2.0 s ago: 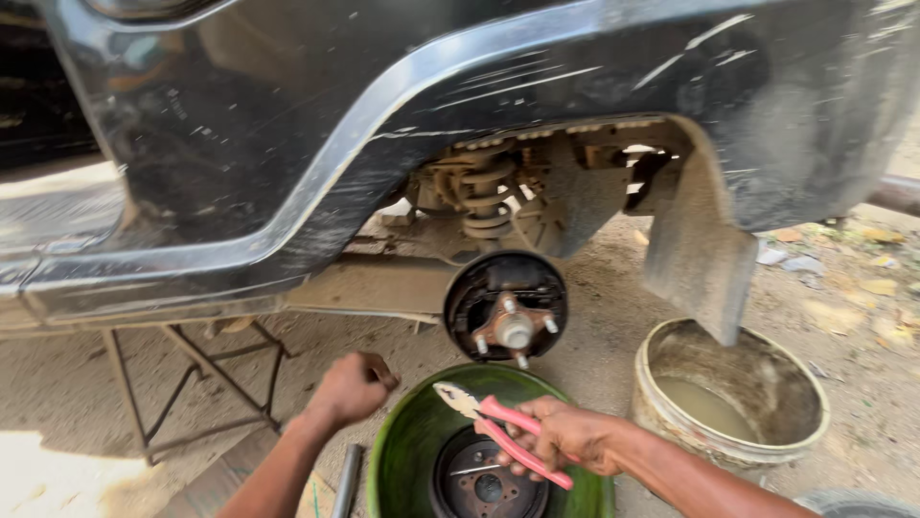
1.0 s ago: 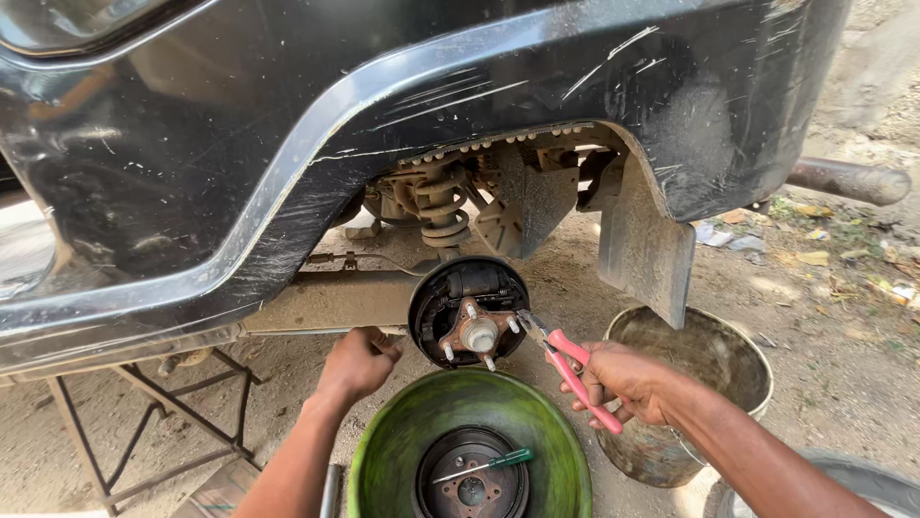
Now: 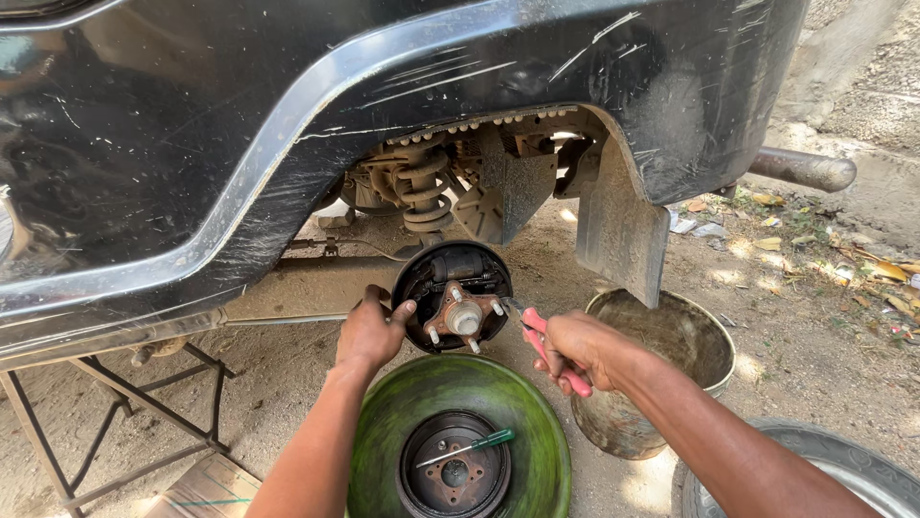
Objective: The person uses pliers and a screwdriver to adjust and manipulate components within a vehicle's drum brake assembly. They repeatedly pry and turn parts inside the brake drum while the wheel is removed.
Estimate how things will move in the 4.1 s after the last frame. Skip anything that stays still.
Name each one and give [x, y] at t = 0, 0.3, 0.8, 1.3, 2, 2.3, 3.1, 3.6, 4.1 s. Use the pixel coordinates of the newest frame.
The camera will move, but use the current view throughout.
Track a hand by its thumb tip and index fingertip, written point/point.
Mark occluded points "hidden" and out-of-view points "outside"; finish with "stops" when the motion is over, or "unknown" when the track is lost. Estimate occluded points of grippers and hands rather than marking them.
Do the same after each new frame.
pink-handled pliers: [543, 340] [541, 342] [538, 332] [543, 390] [450, 359] [447, 353] [447, 359] [489, 307] [475, 301]
left hand: [414, 302]/[380, 295] [413, 307]/[379, 297] [410, 304]/[378, 298] [410, 306]/[381, 305] [405, 311]/[386, 318] [406, 313]/[387, 318] [399, 318]/[380, 321] [425, 337]/[396, 314] [422, 328]/[401, 321]
right hand: [556, 368]/[545, 357] [561, 369]/[533, 344] [555, 356]/[527, 326] [567, 413]/[542, 395] [463, 384]/[451, 367] [458, 373]/[444, 359] [463, 396]/[437, 369] [506, 319]/[485, 289] [509, 306]/[479, 282]

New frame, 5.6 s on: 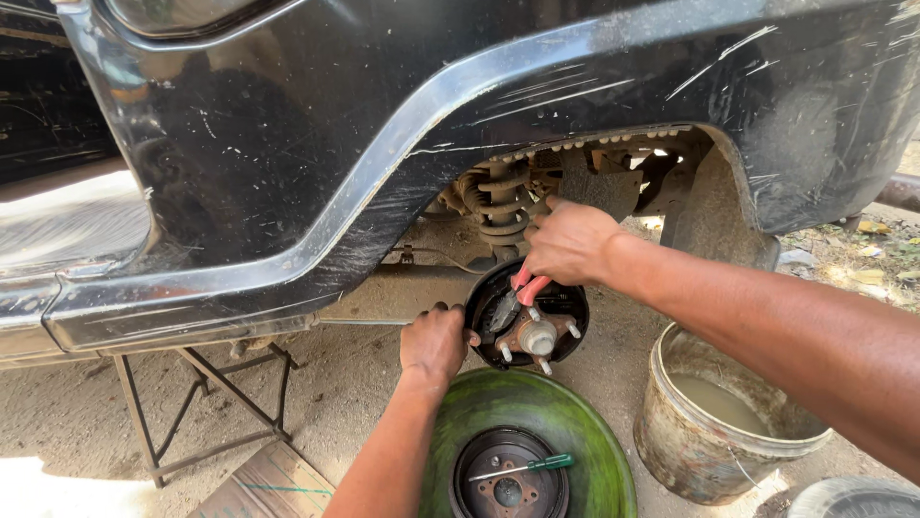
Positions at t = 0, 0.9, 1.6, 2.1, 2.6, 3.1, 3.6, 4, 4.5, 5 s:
pink-handled pliers: [520, 292] [536, 326] [680, 309] [641, 306] [636, 368] [590, 415] [528, 476] [508, 493] stops
green-handled screwdriver: [523, 468] [523, 468] [523, 468] [523, 468] [523, 468] [523, 468] [523, 468] [513, 456] [538, 429] [550, 388]
left hand: [471, 336]/[456, 327] [473, 337]/[454, 325] [487, 344]/[445, 341] [488, 341]/[448, 339] [485, 341]/[457, 335] [488, 345]/[454, 342] [488, 360]/[451, 357] [494, 349]/[447, 349] [484, 342]/[451, 342] [483, 339]/[453, 336]
right hand: [545, 275]/[555, 265] [570, 319]/[581, 305] [729, 319]/[717, 295] [674, 307]/[685, 294] [687, 375]/[647, 365] [624, 437]/[601, 439] [566, 498]/[529, 479] [542, 458]/[529, 432] [571, 444]/[557, 430] [570, 418]/[560, 404]

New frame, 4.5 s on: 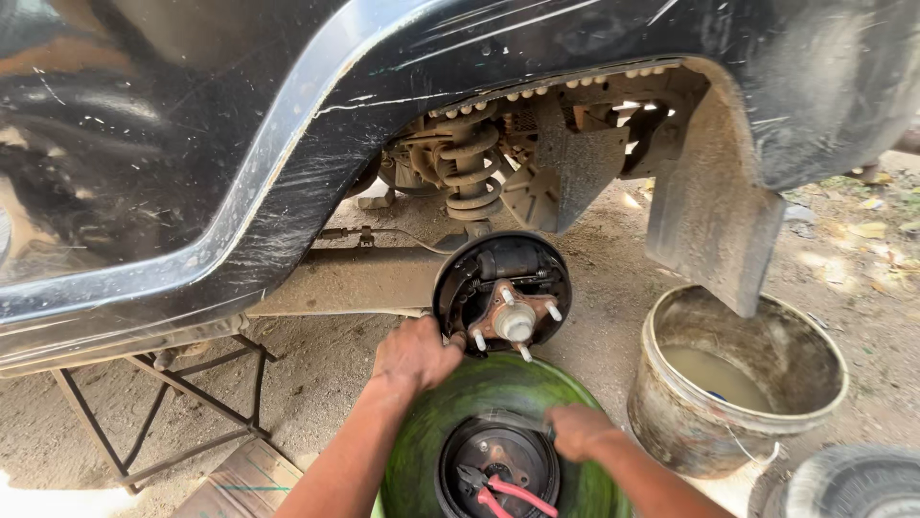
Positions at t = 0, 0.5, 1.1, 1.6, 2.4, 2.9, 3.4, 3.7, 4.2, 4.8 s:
green-handled screwdriver: [529, 423] [538, 382] [532, 379] [506, 386] [487, 412] [555, 417] [493, 411] stops
left hand: [460, 337]/[426, 337] [460, 333]/[429, 330] [459, 331]/[429, 333] [454, 339]/[431, 331] [452, 338]/[427, 330] [481, 353]/[435, 334] [471, 348]/[430, 332] stops
right hand: [565, 438]/[550, 423] [561, 414]/[551, 398] [553, 406]/[544, 396] [517, 422]/[510, 404] [477, 423]/[478, 422] [549, 438]/[551, 438] [482, 418]/[483, 414] [499, 411]/[498, 404] [497, 427]/[493, 419] [491, 422]/[487, 410]

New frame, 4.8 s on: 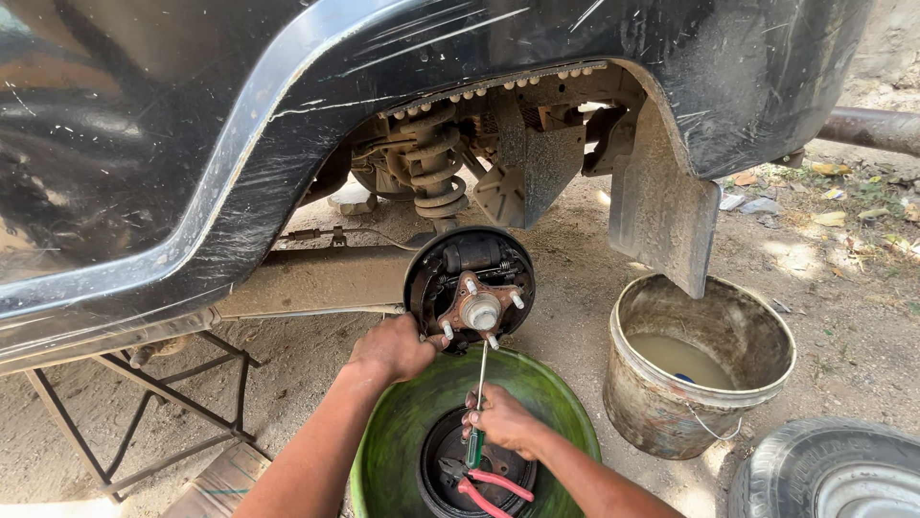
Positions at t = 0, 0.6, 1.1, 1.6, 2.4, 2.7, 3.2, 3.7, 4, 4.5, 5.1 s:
green-handled screwdriver: [479, 403] [473, 400] [482, 395] [503, 396] [476, 409] [479, 410] [446, 446] [506, 384] [489, 373] [465, 372] [478, 391]
left hand: [445, 341]/[407, 335] [448, 343]/[408, 340] [446, 341]/[409, 337] [449, 342]/[411, 332] [445, 341]/[415, 332] [451, 343]/[410, 330] [446, 344]/[412, 325] [445, 340]/[408, 306] [442, 337]/[413, 309] [435, 341]/[415, 310] [430, 330]/[410, 309]
right hand: [470, 415]/[467, 404] [462, 409]/[461, 389] [471, 405]/[468, 387] [500, 405]/[495, 388] [465, 410]/[464, 407] [465, 411]/[463, 412] [444, 476]/[443, 477] [507, 396]/[512, 386] [494, 387]/[505, 386] [485, 406]/[495, 408] [499, 438]/[494, 391]

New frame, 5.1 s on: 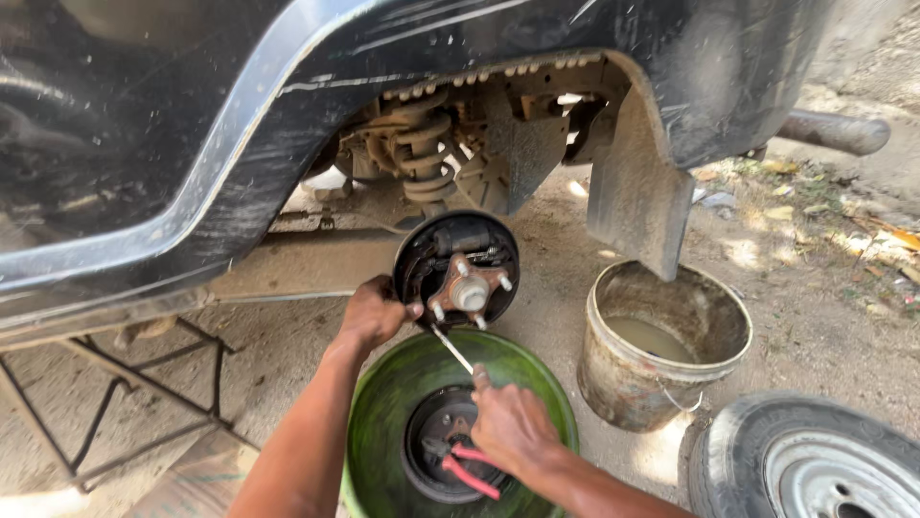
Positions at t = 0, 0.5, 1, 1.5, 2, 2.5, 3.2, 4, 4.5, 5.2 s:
green-handled screwdriver: [467, 367] [453, 370] [473, 372] [463, 359] [455, 365] [458, 369] [454, 353] [453, 365] [482, 365] [553, 330]
left hand: [420, 309]/[398, 291] [416, 309]/[397, 290] [420, 314]/[401, 292] [424, 310]/[404, 294] [423, 306]/[399, 288] [422, 309]/[400, 290] [424, 313]/[402, 291] [423, 312]/[403, 295] [423, 311]/[404, 289] [462, 364]/[443, 336]
right hand: [489, 409]/[482, 366] [463, 403]/[466, 371] [484, 400]/[484, 373] [479, 402]/[481, 382] [465, 423]/[473, 370] [465, 410]/[474, 366] [471, 386]/[476, 388] [461, 415]/[473, 369] [488, 380]/[495, 368] [559, 342]/[562, 329]

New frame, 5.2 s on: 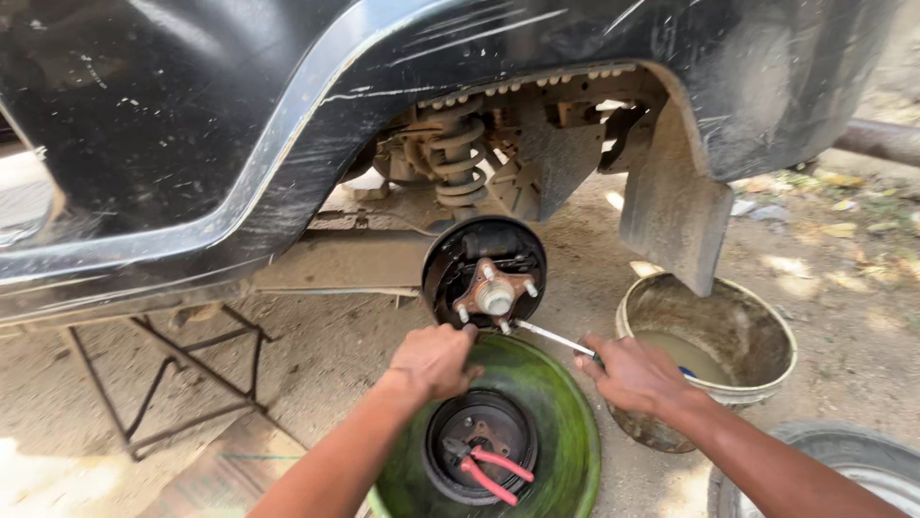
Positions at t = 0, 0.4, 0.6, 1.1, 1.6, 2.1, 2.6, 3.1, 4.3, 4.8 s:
green-handled screwdriver: [575, 347] [576, 342] [574, 344] [559, 352] [554, 375] [536, 390] [572, 379] [560, 391] [537, 378] [520, 379]
left hand: [478, 374]/[462, 344] [471, 354]/[466, 348] [481, 339]/[470, 336] [478, 344]/[475, 332] [477, 344]/[475, 336] [476, 340]/[474, 336] [471, 339]/[471, 345] [482, 333]/[458, 338] [470, 335]/[454, 337] [476, 335]/[448, 332]
right hand: [580, 360]/[585, 346] [580, 359]/[589, 353] [578, 358]/[591, 357] [549, 361]/[574, 378] [545, 373]/[541, 384] [523, 391]/[529, 393] [555, 369]/[555, 385] [544, 379]/[549, 386] [537, 385]/[546, 387] [517, 392]/[516, 394]

